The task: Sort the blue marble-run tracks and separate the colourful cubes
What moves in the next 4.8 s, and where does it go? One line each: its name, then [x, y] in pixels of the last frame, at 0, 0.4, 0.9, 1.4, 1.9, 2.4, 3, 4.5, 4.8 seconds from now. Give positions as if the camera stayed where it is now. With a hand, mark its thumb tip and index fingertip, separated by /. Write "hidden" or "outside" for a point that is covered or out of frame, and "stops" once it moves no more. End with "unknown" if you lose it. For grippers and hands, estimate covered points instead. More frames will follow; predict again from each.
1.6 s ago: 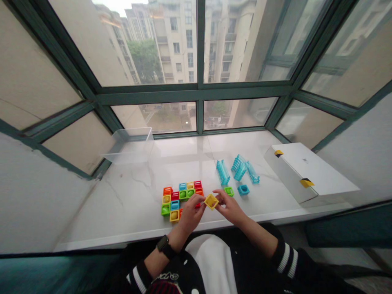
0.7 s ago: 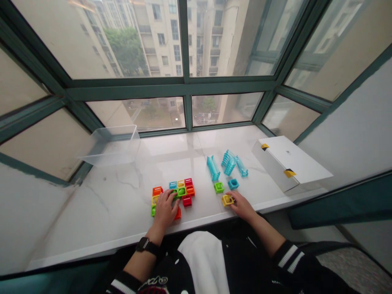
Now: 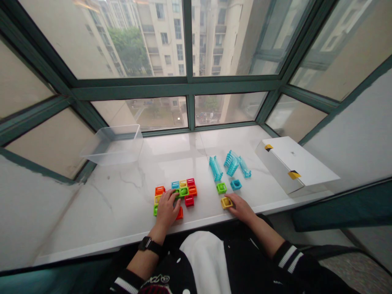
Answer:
red cube: [189, 201] [189, 201] [189, 201] [189, 203] [195, 197] [196, 195] [201, 200] [253, 182] [252, 182]
left hand: [179, 199]/[180, 194] [179, 200]/[180, 195] [179, 200]/[181, 193] [181, 201]/[185, 194] [180, 200]/[184, 193] [198, 205]/[192, 191] [200, 208]/[195, 192] [181, 201]/[180, 194] [181, 202]/[181, 194]
right hand: [230, 207]/[224, 197] [230, 207]/[224, 196] [234, 200]/[230, 191] [195, 209]/[189, 204] [201, 200]/[202, 200] [203, 195]/[204, 195] [203, 206]/[200, 191] [253, 187]/[254, 177] [257, 179]/[255, 173]

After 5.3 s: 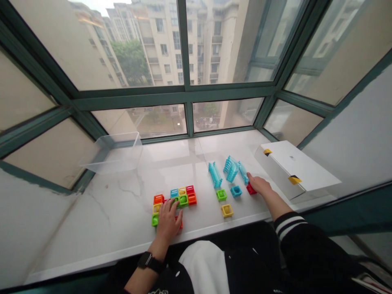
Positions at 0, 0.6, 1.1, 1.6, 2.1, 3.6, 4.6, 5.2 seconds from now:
orange cube: [181, 225] [181, 225] [181, 225] [181, 225] [181, 225] [194, 204] [196, 203] [199, 202]
left hand: [180, 210]/[180, 202] [180, 210]/[180, 202] [180, 210]/[179, 202] [180, 210]/[179, 202] [160, 206]/[162, 199] [170, 215]/[176, 202] [195, 212]/[189, 194] [196, 211]/[193, 199]
right hand: [247, 173]/[250, 182] [243, 177]/[247, 180] [246, 177]/[249, 181] [235, 193]/[234, 188] [230, 189]/[227, 186] [197, 212]/[196, 203] [200, 209]/[196, 195] [200, 213]/[199, 191]

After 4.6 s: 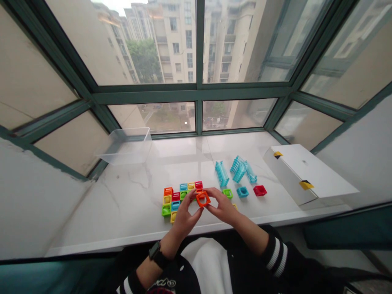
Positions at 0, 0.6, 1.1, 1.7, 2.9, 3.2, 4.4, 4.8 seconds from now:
orange cube: [203, 198] [205, 198] [244, 188] [248, 206] stops
left hand: [201, 208]/[196, 190] [202, 207]/[200, 194] [187, 207]/[188, 197] [185, 211]/[188, 205] [168, 206]/[166, 197] [164, 211]/[167, 202] [188, 202]/[186, 191] [190, 202]/[188, 191]
right hand: [206, 205]/[202, 191] [205, 208]/[205, 188] [243, 192]/[245, 180] [247, 211]/[245, 201] [218, 196]/[215, 194] [201, 209]/[197, 204] [203, 207]/[199, 194] [204, 207]/[201, 197]

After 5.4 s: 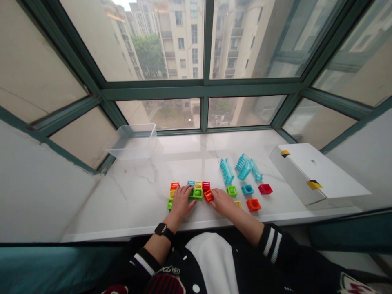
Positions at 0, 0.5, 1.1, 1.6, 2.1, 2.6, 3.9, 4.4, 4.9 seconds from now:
orange cube: [208, 196] [209, 201] [209, 207] [206, 208] [196, 199] [190, 193] stops
green cube: [198, 194] [199, 203] [202, 205] [199, 202] [203, 193] [214, 186] [235, 190] [241, 186] [233, 188]
left hand: [195, 200]/[194, 188] [197, 200]/[193, 198] [194, 198]/[199, 190] [194, 198]/[199, 190] [198, 205]/[197, 196] [191, 198]/[189, 183] [234, 197]/[233, 187] [230, 197]/[227, 184] [230, 196]/[229, 188]
right hand: [212, 201]/[211, 195] [204, 205]/[202, 206] [209, 205]/[204, 205] [209, 203]/[204, 204] [204, 196]/[202, 194] [217, 189]/[215, 189] [240, 196]/[234, 184] [245, 192]/[241, 181] [238, 192]/[231, 182]

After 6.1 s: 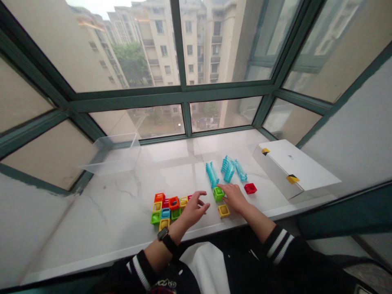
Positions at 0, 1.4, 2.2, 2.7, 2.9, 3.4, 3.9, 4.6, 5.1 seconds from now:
orange cube: [174, 203] [169, 200] [206, 199] [251, 200] [252, 200] [245, 202] stops
left hand: [209, 204]/[206, 195] [171, 206]/[167, 197] [195, 209]/[195, 198] [198, 208]/[201, 202] [210, 210]/[214, 205] [238, 216]/[238, 197] [238, 206]/[239, 199] [238, 209]/[238, 200] [233, 212]/[236, 193]
right hand: [224, 197]/[217, 186] [186, 227]/[179, 212] [205, 204]/[204, 191] [252, 205]/[249, 192] [255, 205]/[250, 192] [248, 207]/[243, 193] [246, 210]/[240, 192] stops

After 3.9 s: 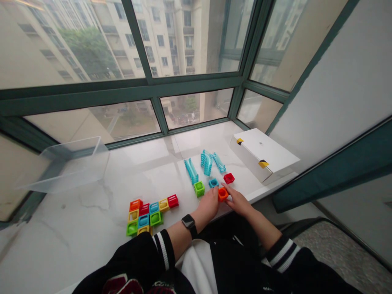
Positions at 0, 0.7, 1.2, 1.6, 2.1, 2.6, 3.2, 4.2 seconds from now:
orange cube: [223, 194] [222, 193] [222, 193] [223, 194] [223, 194] [223, 194] [216, 198] [216, 198]
left hand: [219, 198]/[220, 191] [219, 201]/[218, 192] [215, 205]/[215, 186] [204, 214]/[203, 200] [203, 214]/[205, 204] [204, 215]/[204, 201] [153, 210]/[152, 203] [165, 215]/[166, 203]
right hand: [226, 200]/[219, 185] [226, 200]/[219, 186] [226, 200]/[219, 186] [225, 200]/[219, 187] [226, 200]/[220, 188] [226, 201]/[219, 183] [205, 194]/[199, 188] [179, 210]/[175, 203]

